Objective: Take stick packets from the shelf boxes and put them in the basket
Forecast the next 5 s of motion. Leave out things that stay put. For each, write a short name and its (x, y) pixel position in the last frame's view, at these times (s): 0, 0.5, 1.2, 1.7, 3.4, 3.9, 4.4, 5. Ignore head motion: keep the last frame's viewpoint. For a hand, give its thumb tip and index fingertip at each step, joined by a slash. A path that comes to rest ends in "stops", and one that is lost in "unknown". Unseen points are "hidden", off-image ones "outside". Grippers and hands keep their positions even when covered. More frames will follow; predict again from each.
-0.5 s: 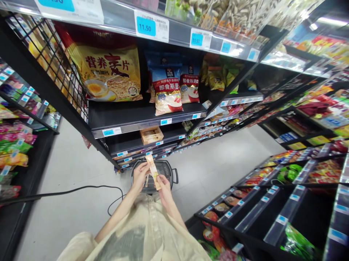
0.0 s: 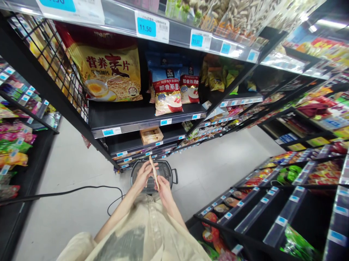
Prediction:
left hand: (152, 166)/(152, 162) (156, 168)/(151, 166) (154, 166)/(153, 162) (153, 165)/(154, 162) (159, 141)/(161, 137) (156, 133)/(154, 131) (155, 137)/(153, 133) (156, 144)/(153, 136)
right hand: (158, 176)/(155, 177) (160, 174)/(149, 180) (157, 177)/(153, 178) (155, 179)/(157, 178) (179, 180)/(176, 181) (193, 184)/(188, 185) (194, 189)/(189, 190) (192, 194)/(187, 198)

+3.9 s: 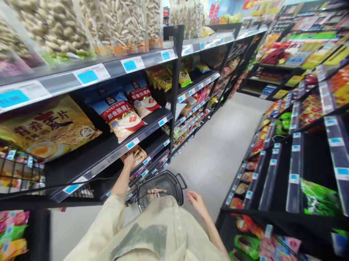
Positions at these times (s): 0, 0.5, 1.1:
left hand: (136, 155)/(134, 154) (138, 158)/(136, 155) (143, 164)/(137, 157)
right hand: (187, 192)/(186, 193) (189, 198)/(189, 199) (190, 204)/(191, 208)

